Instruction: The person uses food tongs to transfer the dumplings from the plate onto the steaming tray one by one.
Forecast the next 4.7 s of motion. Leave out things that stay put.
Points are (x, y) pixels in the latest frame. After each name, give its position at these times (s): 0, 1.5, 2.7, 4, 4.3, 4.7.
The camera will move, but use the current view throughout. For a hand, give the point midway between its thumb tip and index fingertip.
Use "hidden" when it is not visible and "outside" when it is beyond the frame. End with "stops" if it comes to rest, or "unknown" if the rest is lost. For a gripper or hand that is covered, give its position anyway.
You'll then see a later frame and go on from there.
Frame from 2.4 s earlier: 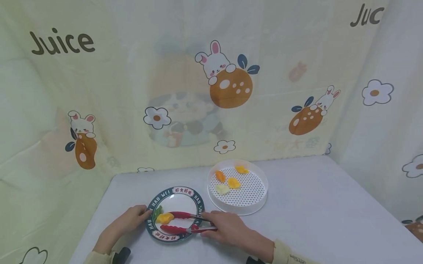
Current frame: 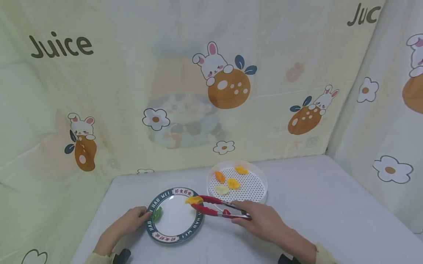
red food tongs: (220, 207) (253, 194) (242, 185) (185, 219) (178, 215) (179, 214)
yellow dumpling: (194, 199) (232, 194) stops
right hand: (237, 212) (270, 196) (259, 189) (204, 219) (197, 215) (196, 214)

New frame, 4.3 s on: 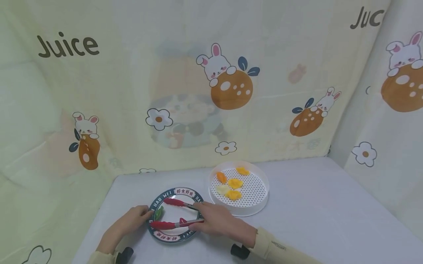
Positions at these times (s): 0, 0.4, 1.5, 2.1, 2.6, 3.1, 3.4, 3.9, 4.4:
red food tongs: (180, 214) (180, 213) (201, 193) (224, 185) (240, 176) (246, 177) (247, 178) (245, 174) (209, 218)
green dumpling: (159, 213) (159, 212) (178, 188) (203, 178) (221, 172) (229, 173) stops
right hand: (198, 215) (198, 214) (218, 196) (240, 189) (256, 182) (261, 181) (262, 182) (260, 181) (229, 218)

